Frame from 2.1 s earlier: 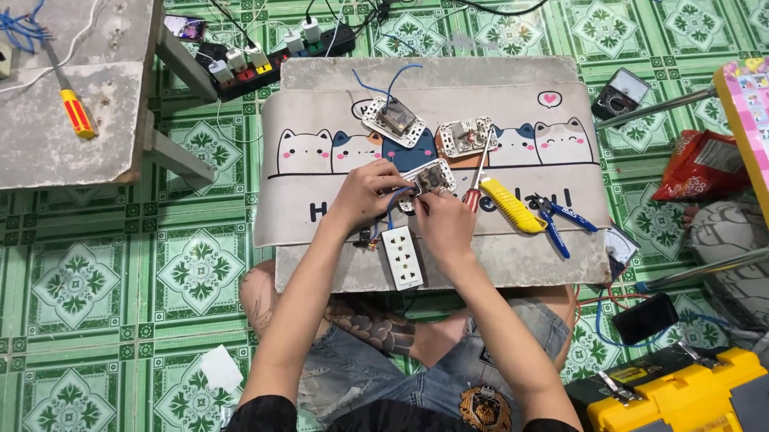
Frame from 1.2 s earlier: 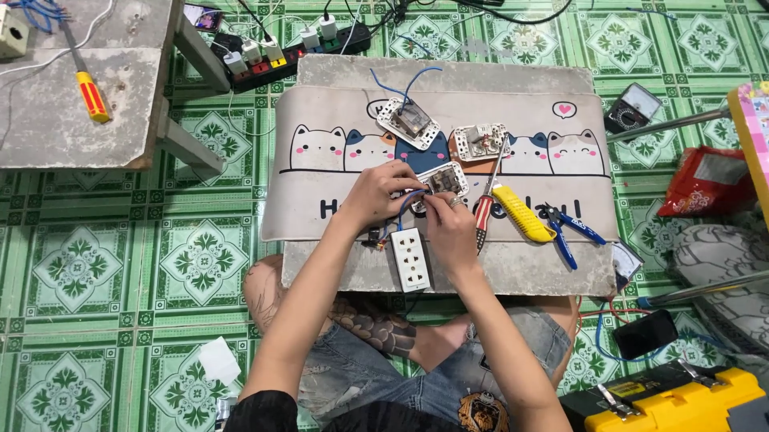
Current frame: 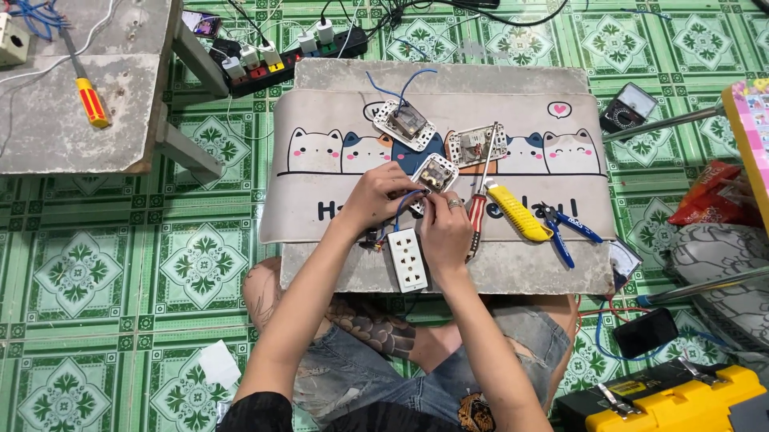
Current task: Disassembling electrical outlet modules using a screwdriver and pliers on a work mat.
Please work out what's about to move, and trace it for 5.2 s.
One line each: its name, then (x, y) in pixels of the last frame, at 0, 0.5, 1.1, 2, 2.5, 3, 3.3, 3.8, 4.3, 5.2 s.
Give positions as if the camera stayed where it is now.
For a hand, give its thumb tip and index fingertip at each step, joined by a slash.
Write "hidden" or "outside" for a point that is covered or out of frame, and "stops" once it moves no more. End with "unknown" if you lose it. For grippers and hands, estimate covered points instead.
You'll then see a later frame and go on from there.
long screwdriver with red striped handle: (482, 190) (482, 190) (482, 190) (482, 190) (482, 190) (482, 190) (482, 190) (480, 190) (483, 249) (507, 242)
left hand: (423, 193)/(419, 190) (424, 193)/(421, 189) (414, 188)/(416, 183) (421, 183)/(417, 178) (429, 186)/(432, 173) (432, 189)/(434, 176) (429, 187)/(433, 178) (428, 189)/(430, 179) (427, 188)/(431, 180) (432, 193)/(435, 185)
right hand: (427, 200)/(428, 202) (426, 202)/(427, 202) (421, 194)/(424, 194) (419, 198)/(426, 186) (426, 204)/(431, 191) (426, 205)/(431, 190) (425, 203)/(429, 189) (462, 218)/(485, 189) (476, 268)/(478, 251) (501, 251)/(497, 245)

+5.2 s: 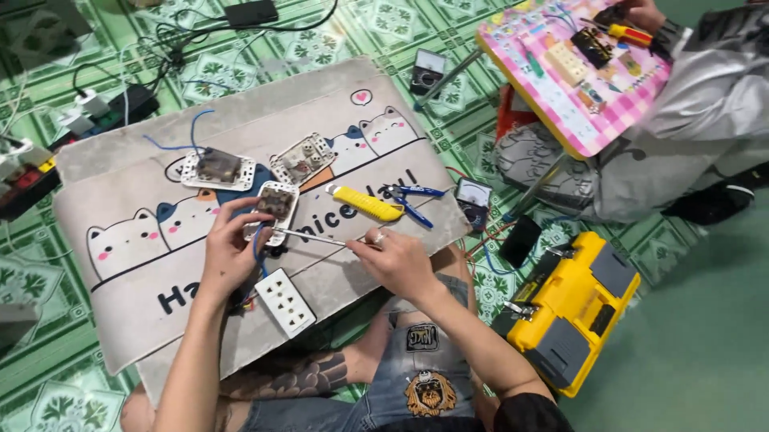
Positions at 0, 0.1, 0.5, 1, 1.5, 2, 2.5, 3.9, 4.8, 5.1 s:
white outlet module with exposed terminals: (274, 211) (274, 211) (275, 209) (269, 209) (264, 208) (265, 208) (262, 211) stops
long screwdriver with red striped handle: (348, 245) (348, 246) (350, 249) (343, 242) (339, 239) (340, 236) (343, 238) (343, 235) (337, 229) (336, 231)
right hand: (360, 249)/(353, 246) (358, 255)/(354, 247) (360, 264)/(351, 245) (345, 247)/(347, 240) (327, 234)/(330, 232) (324, 233)/(328, 232) (329, 231)/(329, 229) (329, 233)/(332, 230) (324, 226)/(324, 222) (321, 228)/(322, 224)

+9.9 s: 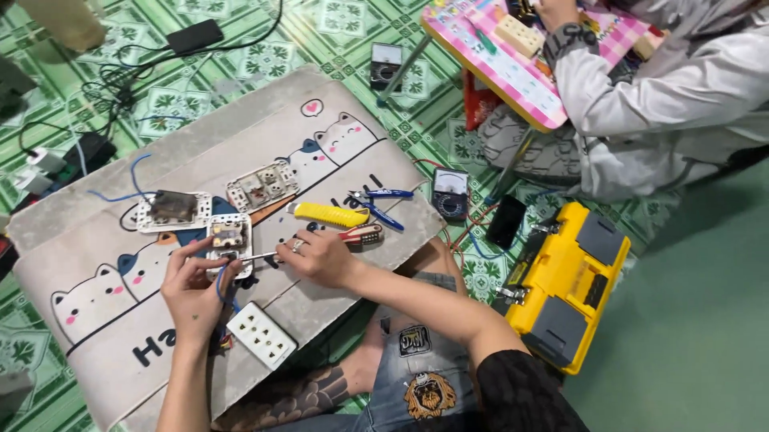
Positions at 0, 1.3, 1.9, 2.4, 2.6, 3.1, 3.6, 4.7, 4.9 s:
white outlet module with exposed terminals: (229, 242) (224, 247) (228, 245) (229, 245) (231, 245) (231, 246) (231, 246) (214, 247) (213, 245)
left hand: (240, 260)/(227, 262) (243, 261)/(226, 259) (239, 261)/(224, 261) (237, 257)/(227, 260) (240, 258)/(230, 261) (239, 257)/(229, 261) (239, 257)/(230, 262) (232, 261)/(217, 257) (232, 261)/(215, 252)
right hand: (279, 253)/(284, 252) (275, 256)/(274, 252) (280, 252)/(278, 253) (275, 254)/(279, 253) (274, 254)/(279, 255) (281, 254)/(279, 254) (284, 253)/(278, 252) (269, 254)/(268, 253) (264, 255)/(263, 251)

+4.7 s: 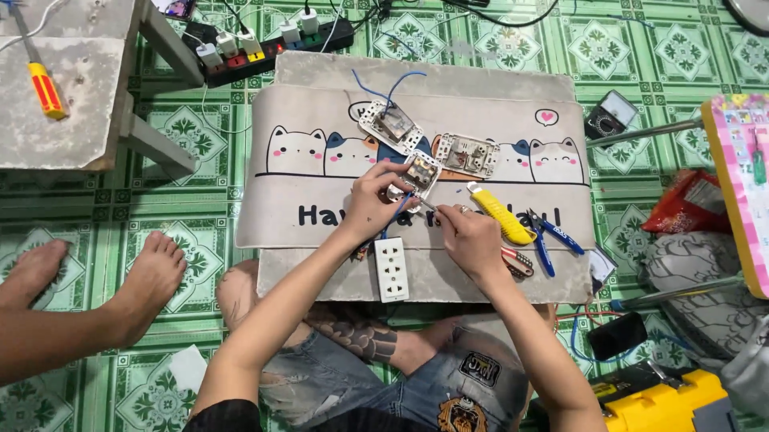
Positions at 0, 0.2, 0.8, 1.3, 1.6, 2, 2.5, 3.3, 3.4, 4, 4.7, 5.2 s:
long screwdriver with red striped handle: (471, 233) (472, 233) (469, 235) (470, 234) (469, 236) (470, 230) (471, 232) (465, 233) (464, 235) (496, 247) (474, 199) (467, 211)
left hand: (419, 199)/(412, 188) (419, 199)/(412, 183) (419, 200)/(413, 183) (419, 197)/(411, 181) (418, 199)/(413, 181) (418, 197)/(413, 180) (419, 195)/(411, 177) (413, 195)/(415, 176) (416, 195)/(416, 177) (413, 192)/(411, 181) (259, 301)/(253, 292) (242, 372)/(241, 373)
right hand: (441, 214)/(441, 212) (439, 212)/(440, 208) (435, 211)/(432, 212) (434, 208)/(433, 208) (431, 207)/(428, 209) (431, 202)/(428, 203) (427, 205)/(426, 202) (425, 199)/(424, 213) (425, 198)/(429, 214) (454, 221)/(450, 217) (429, 247)/(421, 241) (436, 264)/(433, 258)

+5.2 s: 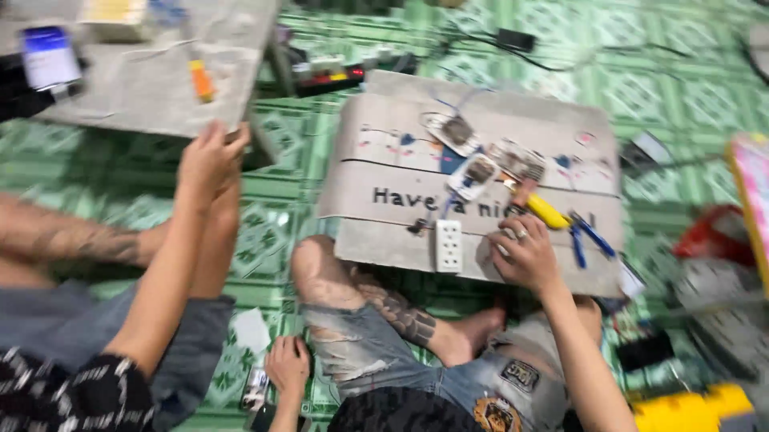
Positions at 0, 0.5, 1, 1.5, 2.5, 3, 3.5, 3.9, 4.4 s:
left hand: (298, 338)/(296, 341) (304, 335)/(297, 328) (202, 139)/(240, 127) (195, 172)/(227, 164) (368, 257)/(350, 241) (384, 237)/(354, 237) (399, 230)/(348, 217) (384, 227)/(348, 224) (425, 234)/(362, 224)
right hand: (492, 244)/(491, 238) (651, 256)/(651, 242) (638, 274)/(643, 271) (619, 169)/(636, 173) (593, 166)/(608, 172) (598, 163)/(606, 172) (593, 163)/(604, 170) (591, 165)/(603, 171) (601, 167)/(624, 148)

